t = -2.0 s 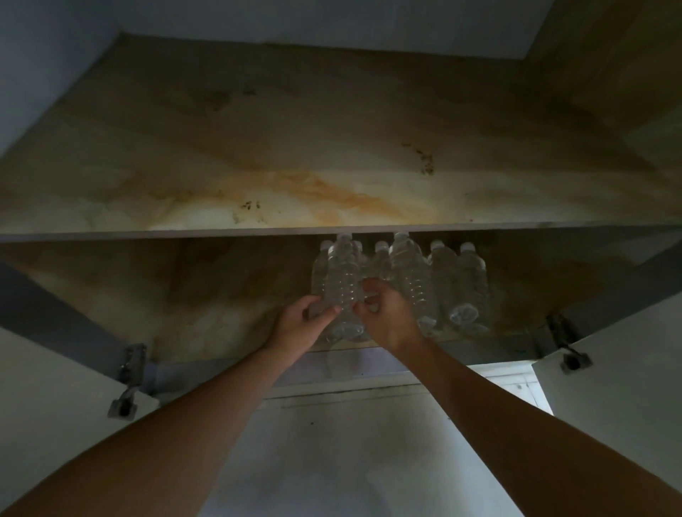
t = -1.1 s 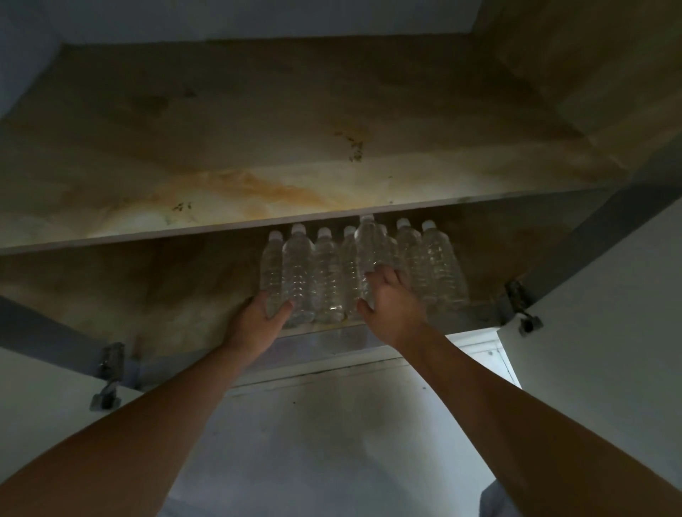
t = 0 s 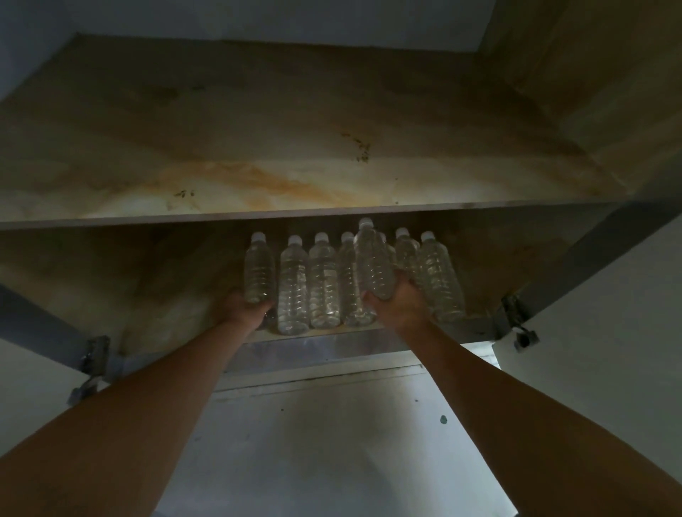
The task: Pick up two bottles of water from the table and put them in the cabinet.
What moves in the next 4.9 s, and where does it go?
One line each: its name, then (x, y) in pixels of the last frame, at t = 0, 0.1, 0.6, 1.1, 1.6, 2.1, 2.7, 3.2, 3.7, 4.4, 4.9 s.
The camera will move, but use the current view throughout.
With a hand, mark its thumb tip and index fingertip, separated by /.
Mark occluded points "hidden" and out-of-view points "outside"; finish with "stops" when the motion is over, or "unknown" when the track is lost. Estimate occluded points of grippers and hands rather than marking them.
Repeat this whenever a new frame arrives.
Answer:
clear plastic water bottle: (293, 286) (293, 286) (293, 286) (293, 286) (293, 286) (293, 286) (293, 286) (296, 280) (295, 274) (341, 259) (347, 262)
clear plastic water bottle: (259, 277) (258, 278) (298, 274) (391, 262) (381, 262) (386, 263) (377, 262) stops
clear plastic water bottle: (374, 267) (374, 266) (387, 269) (421, 261) (433, 263) stops
left hand: (278, 300)/(262, 302) (275, 305)/(264, 303) (305, 275)/(289, 273) (403, 279)/(380, 274) (384, 279)/(372, 281) (391, 292)/(371, 267) (326, 295)/(317, 283) (312, 304)/(297, 295) (305, 286)/(291, 282) (354, 283)/(340, 277) (349, 289)/(338, 276)
right hand: (361, 293)/(383, 277) (361, 293)/(378, 285) (395, 292)/(399, 290) (420, 286)/(428, 280) (432, 279)/(440, 283) (424, 294)/(445, 278) (406, 303)/(415, 273) (369, 311)/(371, 282) (370, 315)/(370, 284) (371, 312)/(370, 281) (377, 312)/(379, 278)

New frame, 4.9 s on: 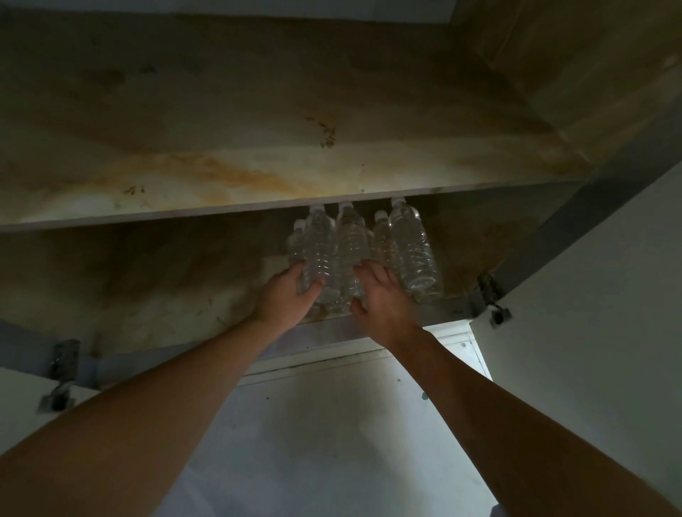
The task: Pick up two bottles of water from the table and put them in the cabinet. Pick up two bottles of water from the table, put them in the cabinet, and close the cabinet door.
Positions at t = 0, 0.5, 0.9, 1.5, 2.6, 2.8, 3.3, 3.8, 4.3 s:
left hand: (326, 278)/(315, 264) (276, 329)/(271, 328) unknown
right hand: (355, 299)/(355, 265) (469, 317)/(474, 275) unknown

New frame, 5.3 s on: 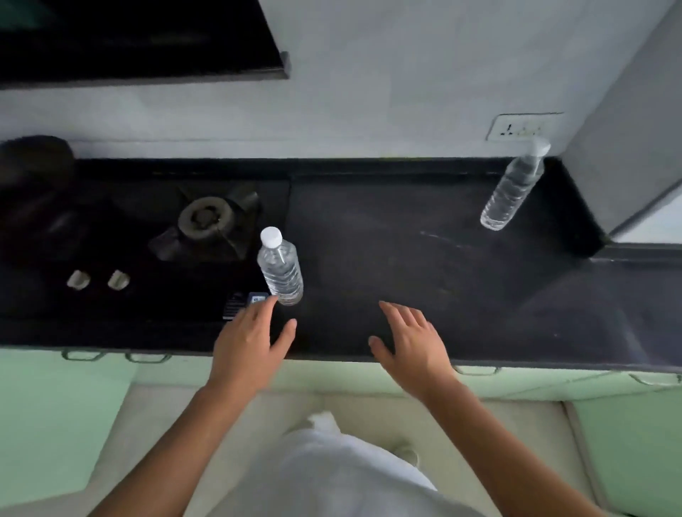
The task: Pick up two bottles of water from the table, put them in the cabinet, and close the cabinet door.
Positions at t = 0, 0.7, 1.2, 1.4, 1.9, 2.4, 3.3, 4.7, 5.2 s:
clear plastic water bottle: (280, 268) (311, 245) (407, 224) (424, 227) (396, 256) (259, 468) outside outside outside
clear plastic water bottle: (514, 187) (514, 187) (514, 187) (512, 185) (486, 229) (352, 380) outside outside outside
left hand: (291, 322)/(275, 302) (323, 264)/(305, 245) (423, 238)/(404, 223) (443, 240)/(424, 223) (420, 270)/(393, 252) (305, 474)/(268, 481) outside outside outside
right hand: (373, 332)/(385, 297) (440, 266)/(457, 248) (504, 209)/(523, 202) (501, 195)/(518, 188) (484, 240)/(490, 229) (358, 416)/(353, 372) outside outside outside

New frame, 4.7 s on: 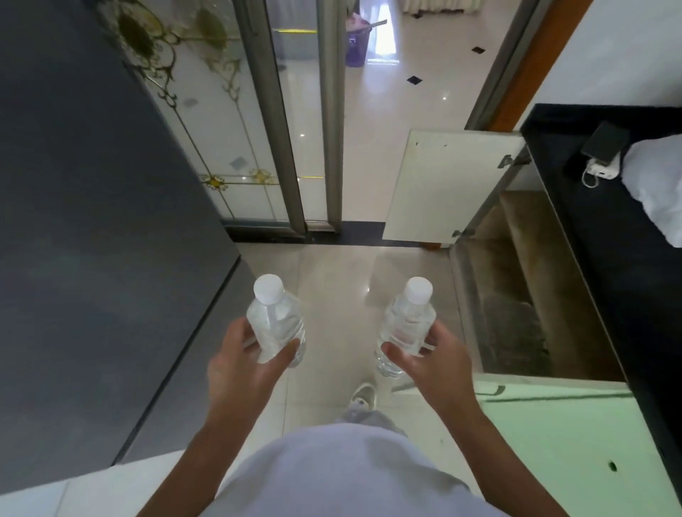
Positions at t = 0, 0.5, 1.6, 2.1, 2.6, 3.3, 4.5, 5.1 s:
clear plastic water bottle: (277, 322) (289, 193) (461, 131) (491, 148) (485, 207) (482, 278) (489, 282) (491, 289)
clear plastic water bottle: (406, 326) (381, 200) (513, 179) (506, 201) (490, 243) (492, 307) (484, 305) (486, 299)
left hand: (300, 344)/(269, 321) (305, 216)/(282, 200) (451, 154)/(454, 134) (478, 163)/(486, 150) (474, 217)/(480, 209) (473, 283)/(481, 276) (492, 286)/(489, 283) (467, 291)/(482, 291)
right hand: (381, 351)/(403, 327) (363, 215)/(380, 200) (492, 174)/(511, 187) (488, 191)/(500, 207) (479, 232)/(487, 249) (483, 299)/(493, 307) (484, 299)/(488, 307) (485, 293)/(491, 301)

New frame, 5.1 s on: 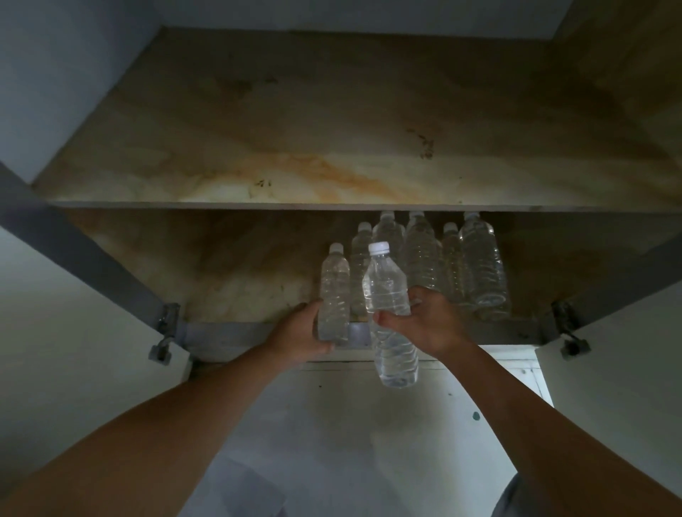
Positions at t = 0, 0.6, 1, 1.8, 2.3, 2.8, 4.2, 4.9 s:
clear plastic water bottle: (335, 293) (336, 267) (330, 269) (330, 269) (330, 269) (330, 269) hidden hidden
clear plastic water bottle: (389, 314) (398, 314) (376, 303) (345, 261) (351, 259) (351, 259) hidden hidden
left hand: (339, 350)/(334, 312) (338, 310)/(332, 284) (339, 305)/(337, 298) (294, 309)/(289, 306) (300, 312)/(295, 308) (304, 310)/(292, 312) unknown
right hand: (372, 314)/(391, 304) (381, 310)/(401, 303) (360, 299)/(382, 298) (333, 252)/(357, 239) (349, 301)/(347, 264) (352, 295)/(349, 259) unknown

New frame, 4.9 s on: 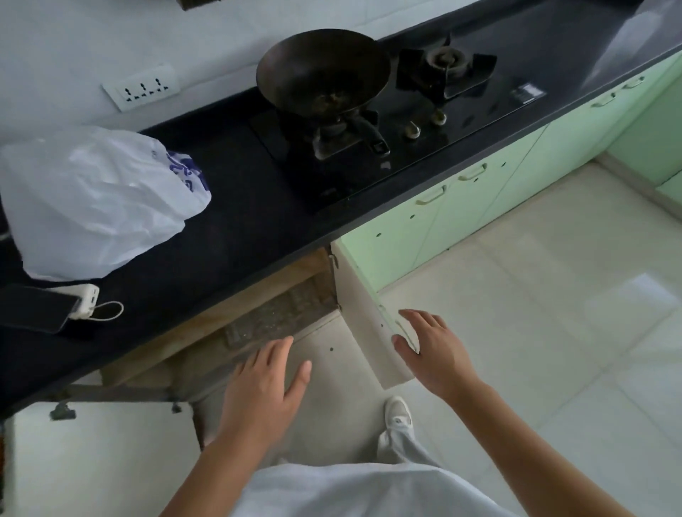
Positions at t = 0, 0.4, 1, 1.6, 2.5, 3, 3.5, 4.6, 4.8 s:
light green cabinet door: (370, 318) (357, 321) (359, 318) (346, 317) (313, 305) (297, 295) stops
left hand: (306, 362)/(291, 338) (390, 345)/(368, 334) (423, 360)/(395, 346) (358, 384)/(346, 368) (235, 353)/(231, 351) (209, 323)/(212, 327) (204, 331)/(203, 328) outside/(167, 515) outside
right hand: (396, 333)/(401, 310) (411, 330)/(407, 323) (409, 335)/(402, 329) (362, 356)/(363, 353) (271, 336)/(273, 337) (250, 314)/(252, 319) (244, 303)/(261, 318) (238, 452)/(231, 416) (164, 501)/(159, 461)

